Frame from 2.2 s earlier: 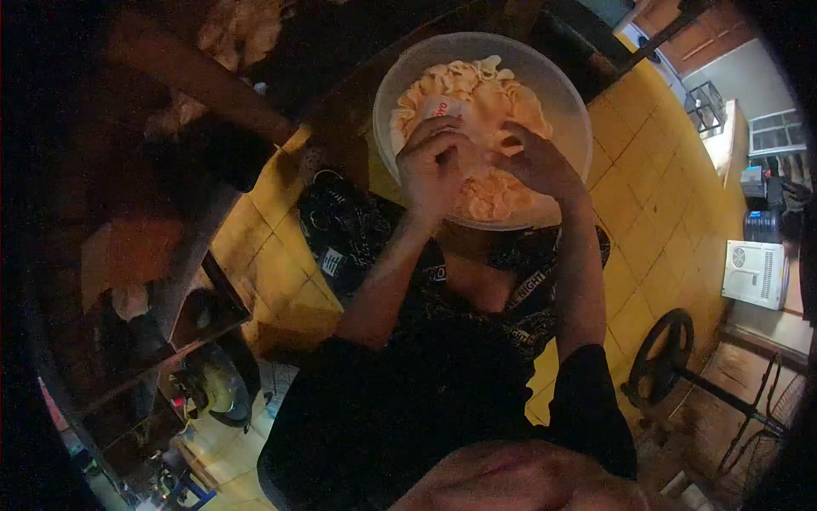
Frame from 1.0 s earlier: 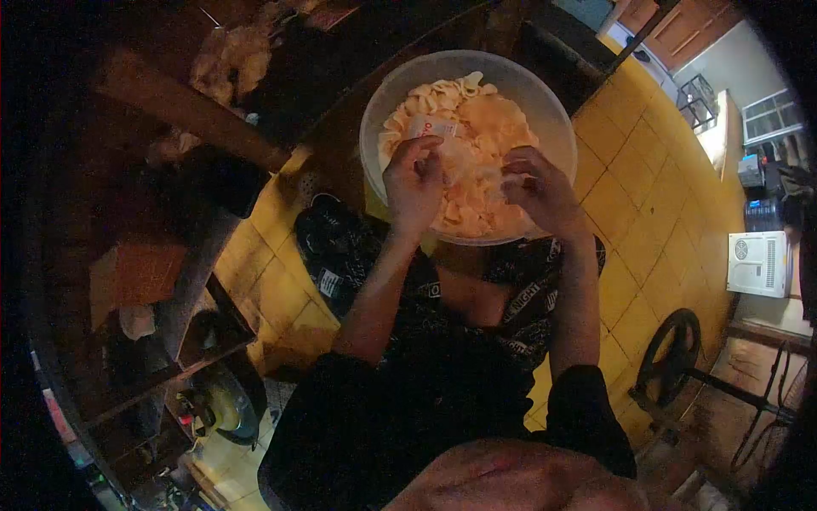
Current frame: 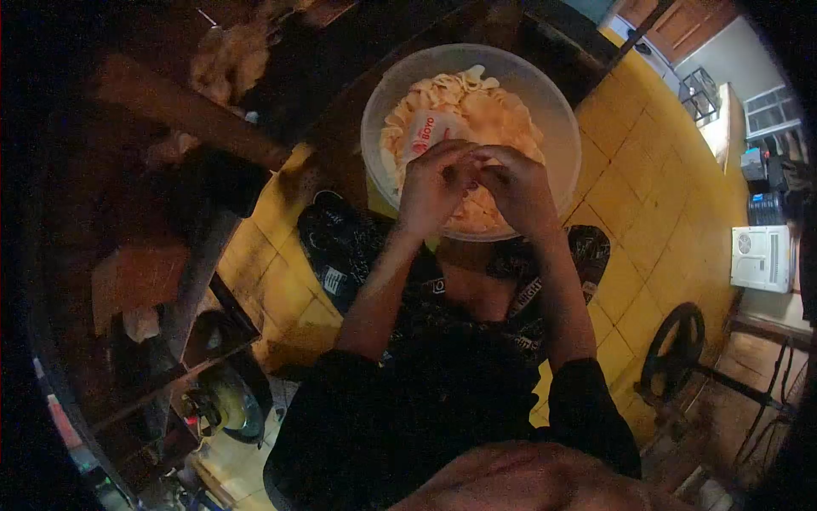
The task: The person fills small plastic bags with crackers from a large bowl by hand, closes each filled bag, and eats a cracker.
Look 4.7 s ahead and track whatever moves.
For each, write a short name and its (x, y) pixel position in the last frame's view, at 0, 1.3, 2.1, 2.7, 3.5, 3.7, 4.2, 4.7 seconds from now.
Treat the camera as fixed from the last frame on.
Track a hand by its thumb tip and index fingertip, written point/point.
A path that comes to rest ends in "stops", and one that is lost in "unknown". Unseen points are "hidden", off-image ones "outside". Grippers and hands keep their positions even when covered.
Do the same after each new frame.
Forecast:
small clear plastic bag: (472, 179) (460, 159) (477, 165) (477, 160) (469, 177) (473, 170) (472, 171) (490, 162)
left hand: (468, 166)/(478, 151) (440, 154)/(445, 140) (471, 160)/(472, 137) (456, 160)/(459, 146) (457, 165)/(470, 153) (458, 173)/(478, 160) (450, 160)/(461, 144) (510, 193)/(502, 134)
right hand: (480, 174)/(480, 152) (492, 190)/(480, 174) (501, 159)/(497, 146) (530, 142)/(523, 130) (477, 171)/(487, 158) (482, 168)/(490, 158) (486, 176)/(491, 156) (521, 164)/(515, 145)

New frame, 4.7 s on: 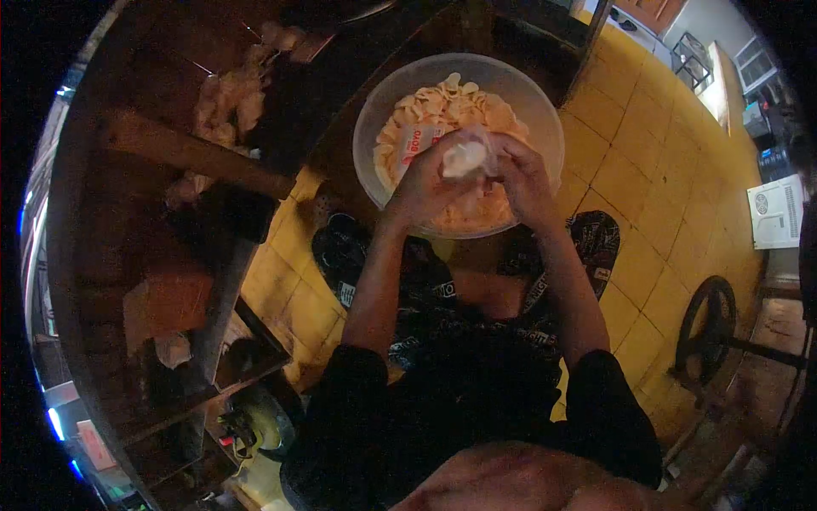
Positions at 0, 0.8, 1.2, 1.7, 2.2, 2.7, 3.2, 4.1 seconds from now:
small clear plastic bag: (466, 160) (459, 162) (447, 178) (459, 174) (451, 177) (436, 182) (453, 176) (454, 163)
left hand: (487, 185)/(473, 131) (444, 154)/(446, 149) (447, 150)/(450, 143) (454, 160)/(457, 160) (449, 163)/(457, 162) (438, 161)/(441, 152) (453, 167)/(459, 163) (456, 173)/(462, 166)
right hand: (496, 156)/(487, 139) (498, 144)/(497, 124) (461, 180)/(455, 167) (482, 151)/(476, 144) (454, 159)/(451, 148) (448, 162)/(445, 146) (473, 137)/(474, 130) (477, 132)/(478, 105)

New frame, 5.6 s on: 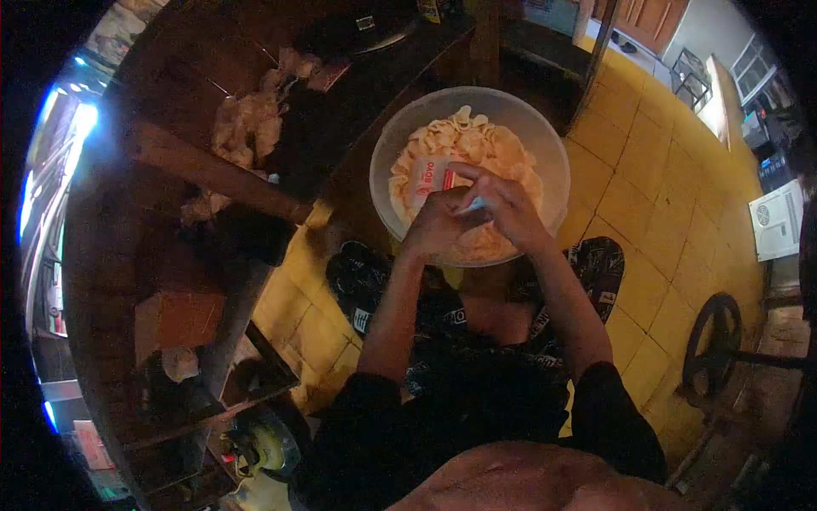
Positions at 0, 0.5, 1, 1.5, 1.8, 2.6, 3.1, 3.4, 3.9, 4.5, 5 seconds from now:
small clear plastic bag: (475, 204) (486, 196) (451, 149) (458, 150) (429, 155) (482, 218) (471, 221) (468, 220) (461, 227) (467, 235) (474, 227)
left hand: (488, 216)/(485, 200) (497, 218)/(490, 199) (461, 194)/(485, 198) (480, 199)/(485, 219) (466, 190)/(480, 187) (476, 193)/(475, 186) (474, 200)/(467, 191) (470, 199)/(465, 188) (457, 207)/(457, 195) (461, 213)/(460, 204) (471, 210)/(469, 198)
right hand: (470, 197)/(456, 183) (497, 172)/(478, 178) (462, 237)/(481, 226) (513, 198)/(505, 208) (525, 186)/(509, 199) (489, 186)/(487, 178) (475, 184)/(474, 176) (471, 196)/(472, 184) (465, 203)/(461, 191) (466, 217)/(471, 203) (478, 209)/(478, 193)

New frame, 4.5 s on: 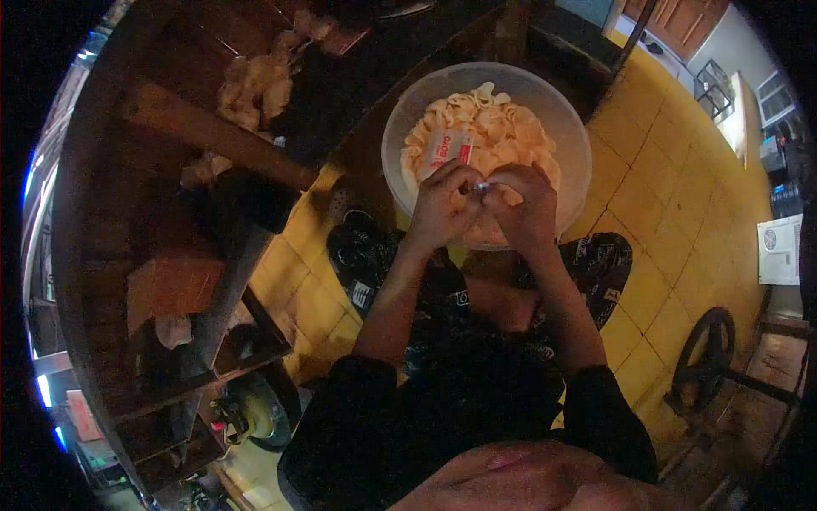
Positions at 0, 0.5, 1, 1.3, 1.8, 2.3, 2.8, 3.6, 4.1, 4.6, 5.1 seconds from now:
small clear plastic bag: (483, 217) (490, 210) (494, 226) (494, 227) (478, 212) (479, 218) (473, 220) (502, 223) (484, 194) (389, 155) (278, 117)
left hand: (478, 193)/(478, 184) (489, 191)/(488, 179) (492, 206)/(485, 191) (490, 208)/(481, 195) (476, 189)/(479, 164) (484, 191)/(491, 174) (482, 187)/(487, 174) (497, 209)/(506, 188) (477, 188)/(478, 177) (401, 153)/(385, 121) (429, 173)/(430, 164)
right hand: (483, 199)/(489, 184) (496, 190)/(498, 174) (493, 198)/(500, 187) (494, 205)/(496, 194) (496, 198)/(491, 186) (493, 197)/(500, 184) (490, 205)/(499, 190) (509, 193)/(515, 190) (512, 186)/(517, 173) (488, 223)/(494, 206) (496, 212)/(503, 196)

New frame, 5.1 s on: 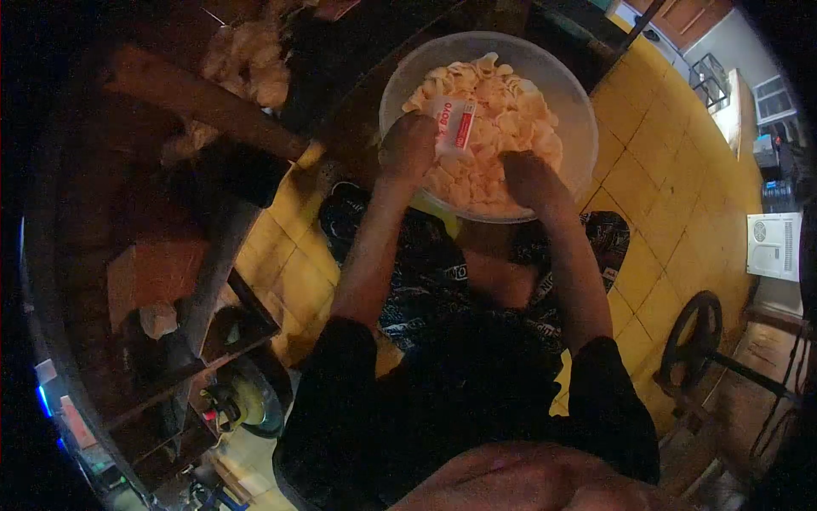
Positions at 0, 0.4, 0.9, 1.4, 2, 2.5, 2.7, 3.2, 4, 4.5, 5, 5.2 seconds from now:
small clear plastic bag: hidden hidden hidden hidden (466, 141) (463, 144) (464, 142) (468, 129) (510, 182) (504, 172) (489, 148) (458, 128)
round pale cracker: hidden hidden (498, 231) (515, 420) (493, 459) hidden hidden hidden hidden hidden hidden hidden
left hand: (429, 141)/(431, 132) (438, 122)/(437, 120) (437, 134)/(446, 124) (441, 138)/(449, 128) (449, 132)/(446, 127) (450, 132)/(454, 125) (454, 134)/(455, 124) (430, 121)/(434, 113) (509, 185)/(500, 170) (504, 169)/(497, 161) (460, 131)/(455, 125) (448, 136)/(444, 120)
right hand: (499, 184)/(505, 168) (518, 182)/(515, 169) (537, 221)/(538, 197) (573, 387)/(582, 386) (479, 143)/(472, 128) (474, 142)/(467, 127) (474, 139)/(472, 131) (498, 122)/(494, 118) (509, 159)/(521, 142) (507, 153)/(518, 129) (516, 145)/(520, 124) (504, 124)/(498, 106)

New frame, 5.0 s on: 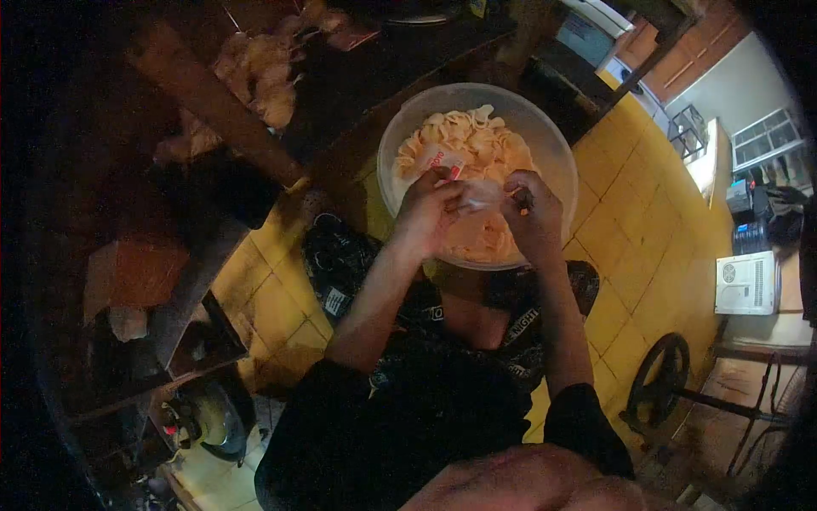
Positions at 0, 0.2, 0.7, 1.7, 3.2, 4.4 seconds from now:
small clear plastic bag: (480, 199) (455, 178) (460, 195) (489, 210) (485, 213) (481, 202)
handful of crackers: hidden hidden hidden (519, 190) (493, 196) hidden
left hand: (456, 181)/(451, 174) (445, 185)/(443, 169) (444, 189)/(451, 186) (473, 196)/(479, 173) (485, 205)/(489, 180) (457, 189)/(464, 181)
right hand: (504, 198)/(511, 179) (494, 177)/(491, 159) (461, 138)/(456, 109) (517, 191)/(522, 175) (491, 214)/(491, 188) (511, 233)/(509, 182)

